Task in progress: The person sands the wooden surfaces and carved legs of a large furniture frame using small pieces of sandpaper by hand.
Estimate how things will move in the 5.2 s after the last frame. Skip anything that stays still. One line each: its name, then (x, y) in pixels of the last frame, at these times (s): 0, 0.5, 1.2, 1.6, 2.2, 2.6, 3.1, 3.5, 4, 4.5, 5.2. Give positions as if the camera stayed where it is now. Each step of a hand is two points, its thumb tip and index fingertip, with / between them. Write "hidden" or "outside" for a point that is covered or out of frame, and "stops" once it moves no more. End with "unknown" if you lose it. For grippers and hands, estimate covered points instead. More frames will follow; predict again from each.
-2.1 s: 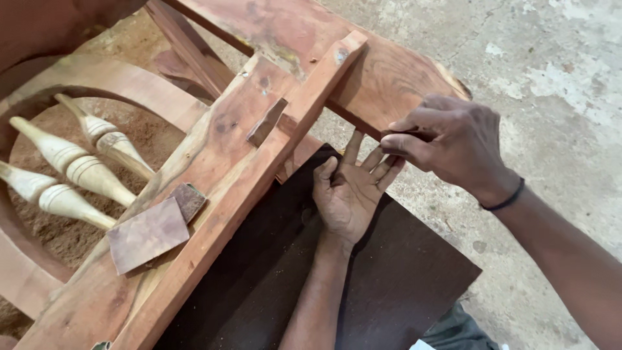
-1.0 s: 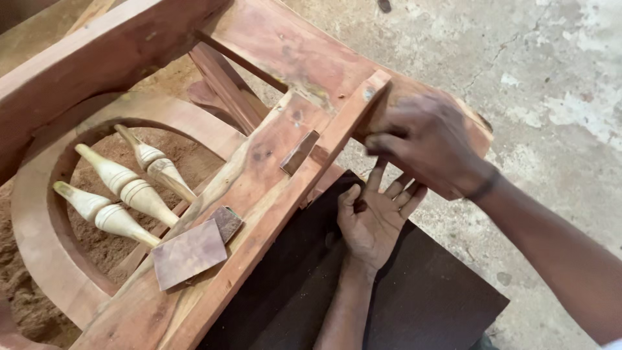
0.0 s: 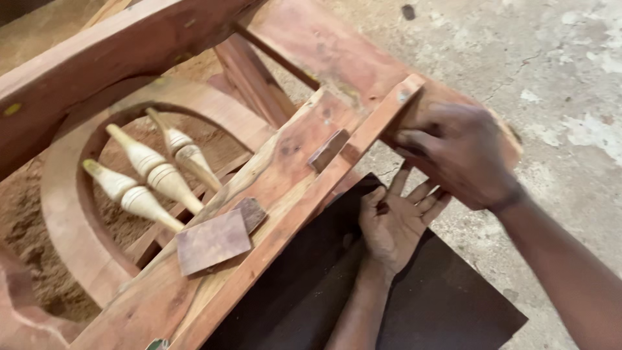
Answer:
small folded sandpaper strip: (412, 146) (445, 155) (483, 179) (478, 165) (450, 199) (455, 213) (456, 216) (466, 227) (453, 217) (419, 192) (456, 217)
left hand: (381, 186)/(413, 159) (381, 185)/(417, 159) (401, 185)/(418, 157) (468, 227)/(461, 195) (459, 215)/(448, 187) (478, 232)/(456, 191) (469, 204)/(470, 206) (473, 217)/(474, 201) (464, 221)/(456, 194) (410, 183)/(412, 177) (453, 219)/(459, 206)
right hand: (406, 142)/(417, 146) (431, 137)/(443, 142) (478, 158)/(486, 155) (476, 153)/(487, 151) (472, 116)/(474, 109) (469, 121)/(471, 115) (466, 129)/(467, 125) (466, 129)/(470, 124) (464, 130)/(469, 125) (470, 131)/(474, 124) (476, 129)/(478, 123)

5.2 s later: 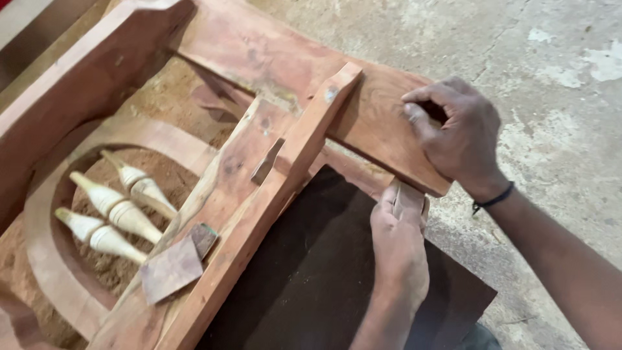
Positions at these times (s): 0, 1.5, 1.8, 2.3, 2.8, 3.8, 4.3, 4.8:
small folded sandpaper strip: (408, 199) (339, 165) (401, 193) (414, 197) (402, 192) (352, 169) (356, 170) (359, 162)
left hand: (406, 202)/(408, 188) (342, 179)/(332, 182) (400, 201)/(397, 178) (420, 208)/(421, 182) (392, 194)/(398, 188) (348, 177)/(336, 171) (350, 188)/(337, 170) (361, 171)/(354, 172)

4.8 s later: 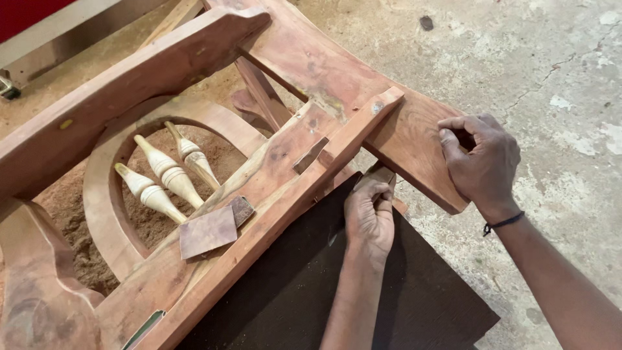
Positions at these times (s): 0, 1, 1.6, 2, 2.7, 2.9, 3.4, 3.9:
small folded sandpaper strip: (381, 175) (380, 168) (391, 181) (395, 181) (398, 189) (365, 163) (367, 165) (370, 166)
left hand: (381, 183)/(375, 183) (383, 182)/(381, 180) (381, 184)/(386, 185) (379, 186)/(382, 189) (392, 197)/(389, 192) (358, 169)/(356, 169) (365, 173)/(363, 182) (371, 182)/(374, 179)

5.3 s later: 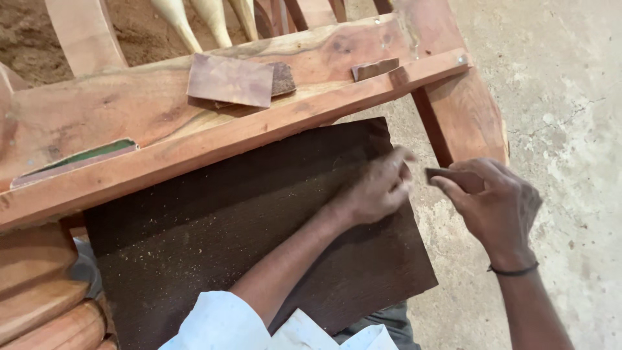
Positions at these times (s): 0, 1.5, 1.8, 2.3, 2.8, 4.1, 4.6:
small folded sandpaper strip: (452, 179) (444, 174) (416, 111) (419, 121) (436, 162) (432, 173) (432, 153)
left hand: (406, 183)/(412, 166) (391, 177)/(400, 158) (387, 176)/(396, 157) (389, 174)/(398, 154) (384, 174)/(394, 157) (382, 179)/(392, 159) (386, 181)/(396, 162)
right hand: (440, 182)/(455, 172) (435, 179)/(464, 192) (414, 108)/(433, 123) (412, 119)/(438, 128) (429, 165)/(460, 177) (425, 171)/(448, 184) (424, 152)/(449, 167)

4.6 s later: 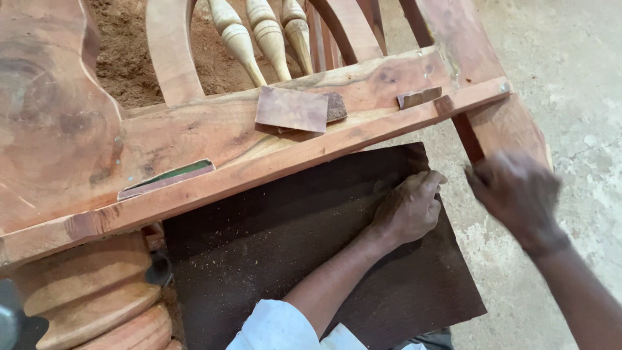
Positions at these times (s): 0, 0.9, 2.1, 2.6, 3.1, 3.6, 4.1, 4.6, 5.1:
small folded sandpaper strip: (474, 172) (496, 210) (453, 130) (474, 176) (485, 212) (525, 150) (520, 152) (510, 167) (384, 265)
left hand: (431, 198)/(441, 179) (427, 195)/(439, 179) (425, 199)/(437, 183) (423, 196)/(435, 180) (424, 196)/(436, 181) (494, 166)/(473, 138) (511, 172)/(457, 146) (465, 200)/(473, 189) (394, 216)/(396, 201)
right hand: (466, 171)/(492, 185) (478, 206)/(504, 221) (448, 125)/(471, 135) (466, 175)/(493, 189) (477, 210)/(504, 223) (538, 132)/(537, 149) (532, 134)/(529, 148) (534, 160)/(530, 171) (390, 143)/(391, 127)

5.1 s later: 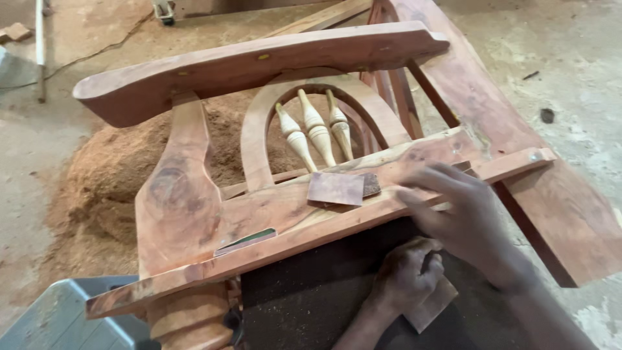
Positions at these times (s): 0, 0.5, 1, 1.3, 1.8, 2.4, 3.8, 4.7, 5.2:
wide purplish sandpaper sheet: (336, 189) (329, 184) (347, 185) (355, 180) (346, 193) (354, 180) (543, 197) (479, 112) (465, 71)
left hand: (435, 258)/(437, 245) (425, 253)/(421, 255) (429, 254)/(432, 245) (433, 259)/(443, 251) (330, 184)/(329, 165) (343, 184)/(341, 179) (499, 146)/(471, 102) (486, 147)/(453, 103) (496, 146)/(461, 102)
right hand: (402, 196)/(402, 184) (329, 184)/(326, 177) (345, 184)/(339, 177) (370, 172)/(348, 171) (356, 207)/(341, 180) (363, 172)/(356, 170) (560, 208)/(539, 190) (496, 118)/(479, 104) (472, 73)/(465, 62)

